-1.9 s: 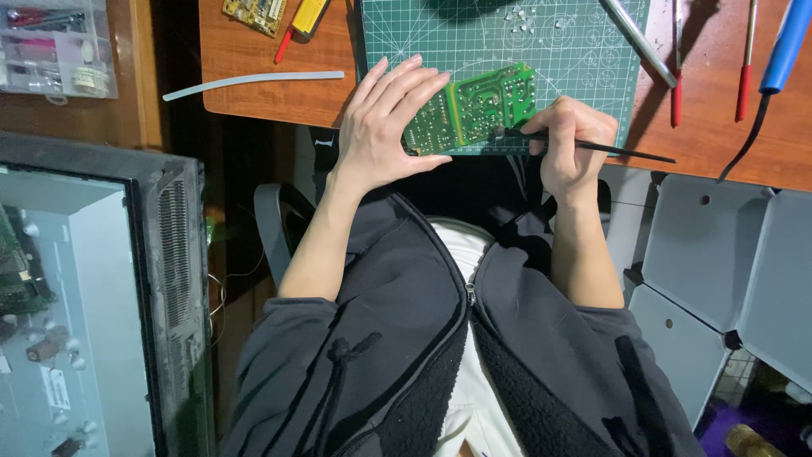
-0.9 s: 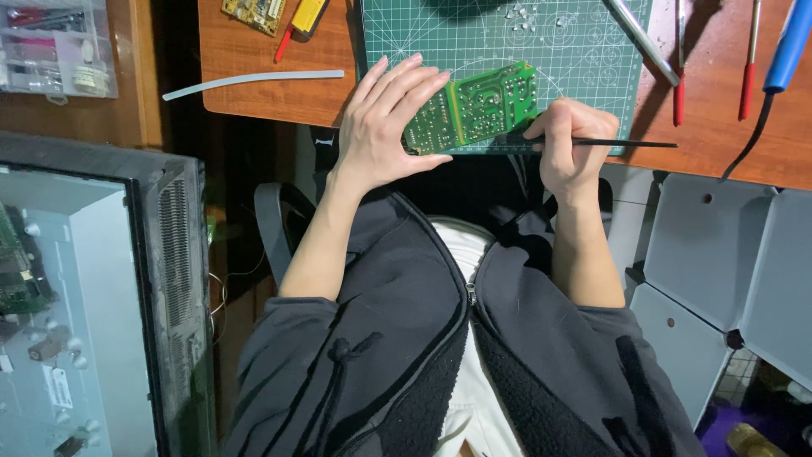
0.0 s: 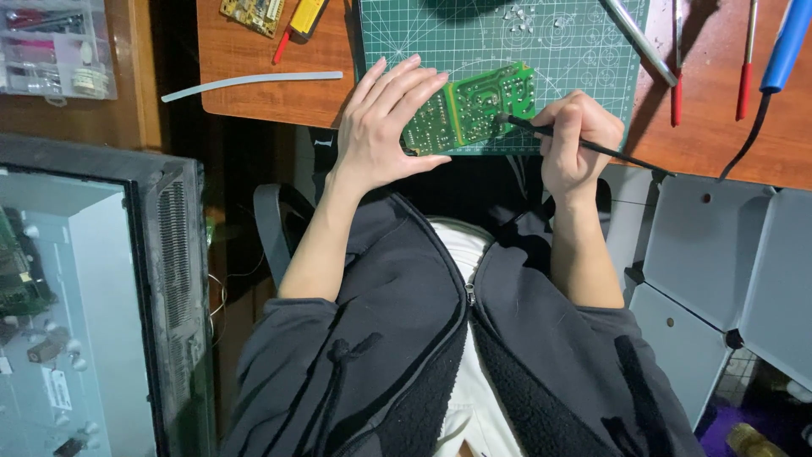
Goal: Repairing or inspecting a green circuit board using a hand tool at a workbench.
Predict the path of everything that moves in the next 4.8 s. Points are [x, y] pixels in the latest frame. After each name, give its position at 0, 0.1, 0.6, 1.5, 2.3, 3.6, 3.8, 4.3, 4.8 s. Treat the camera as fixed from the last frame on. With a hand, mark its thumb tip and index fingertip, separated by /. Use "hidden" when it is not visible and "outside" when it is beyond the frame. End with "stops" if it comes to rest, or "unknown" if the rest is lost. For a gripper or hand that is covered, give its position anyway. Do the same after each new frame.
right hand: [572, 108]/[533, 126] [571, 105]/[531, 127] [565, 107]/[529, 129] [557, 103]/[527, 130] stops

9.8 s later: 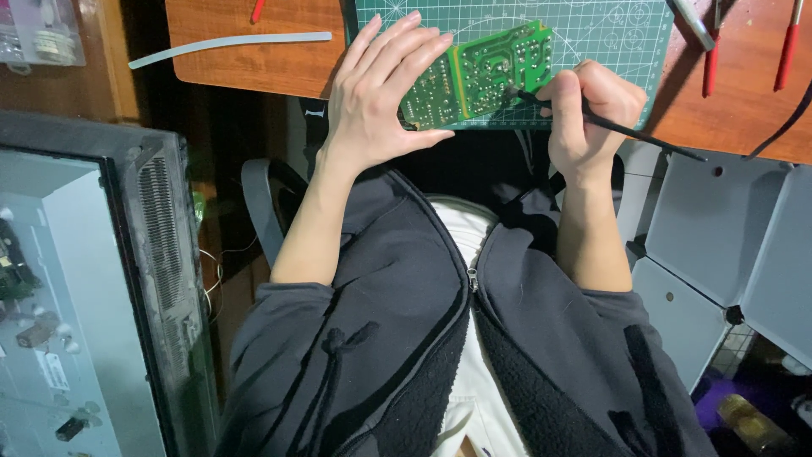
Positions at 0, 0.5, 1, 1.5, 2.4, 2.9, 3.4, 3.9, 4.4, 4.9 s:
right hand: [566, 71]/[540, 98] [568, 71]/[540, 99] [568, 69]/[539, 100] [566, 72]/[539, 99] [567, 71]/[539, 99] [568, 70]/[539, 101] [565, 72]/[539, 99] [587, 74]/[548, 88] [578, 73]/[538, 100] [567, 78]/[537, 110]

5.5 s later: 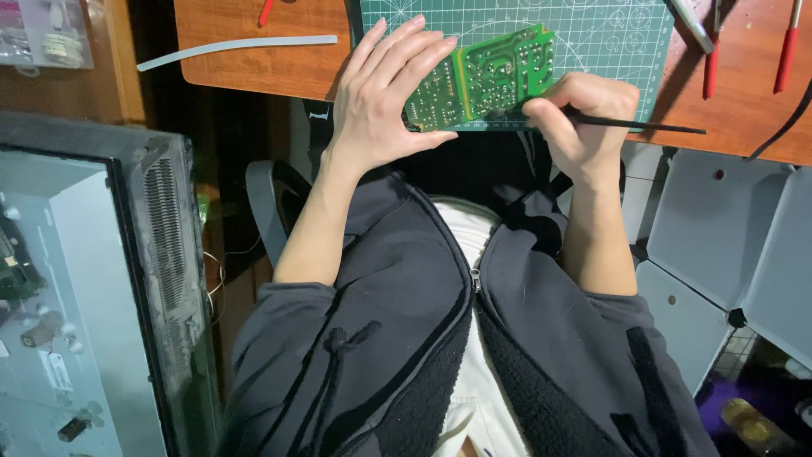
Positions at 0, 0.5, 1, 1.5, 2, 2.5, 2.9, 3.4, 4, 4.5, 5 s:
thin black brush: [601, 122] [594, 119] [570, 124] [566, 119] [577, 135] [557, 123] [576, 127] [582, 117] [592, 125] [591, 128] [592, 121]
right hand: [529, 92]/[541, 122] [527, 88]/[538, 102] [511, 96]/[509, 107] [531, 103]/[514, 99] [514, 109]/[512, 125] [521, 102]/[503, 100] [537, 91]/[508, 119] [557, 83]/[536, 122] [563, 89]/[528, 115] [553, 89]/[523, 126] [551, 88]/[529, 117]

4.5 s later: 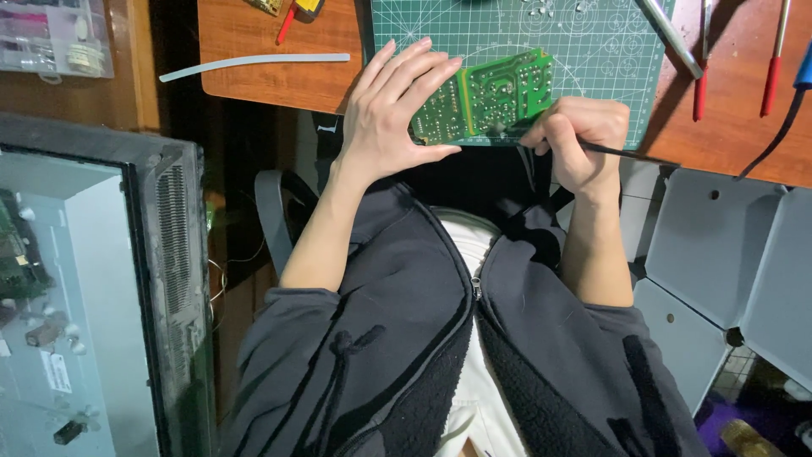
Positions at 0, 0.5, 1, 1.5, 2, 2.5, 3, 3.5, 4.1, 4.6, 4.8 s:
thin black brush: [589, 146] [589, 140] [592, 141] [598, 142] [609, 138] stops
right hand: [553, 109]/[524, 142] [551, 108]/[530, 135] [567, 104]/[540, 143] [572, 100]/[531, 132] [581, 97]/[537, 138] [585, 94]/[540, 135] [590, 99]/[546, 129] [583, 103]/[542, 134] [590, 96]/[547, 129] [595, 104]/[552, 134] [588, 100]/[549, 135]

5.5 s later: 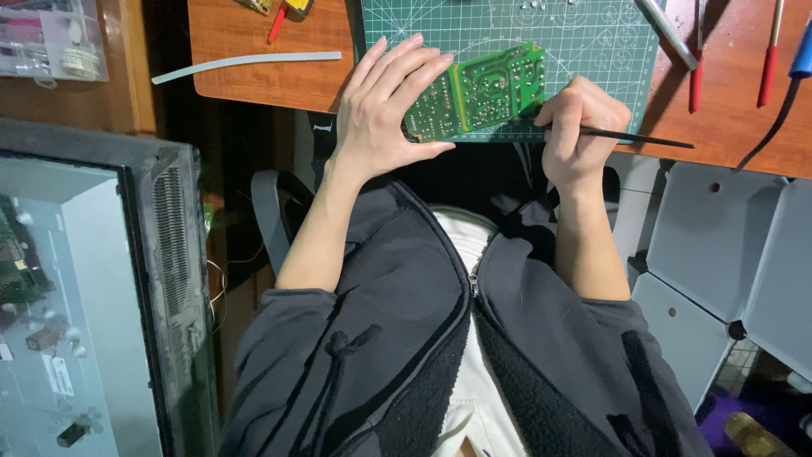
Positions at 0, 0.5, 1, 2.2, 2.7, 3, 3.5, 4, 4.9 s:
right hand: [574, 91]/[540, 127] [574, 89]/[540, 128] [569, 90]/[540, 127] [557, 90]/[541, 128] [558, 88]/[542, 127] [556, 90]/[542, 128] [556, 89]/[542, 129] [555, 90]/[542, 128] [559, 100]/[542, 118]

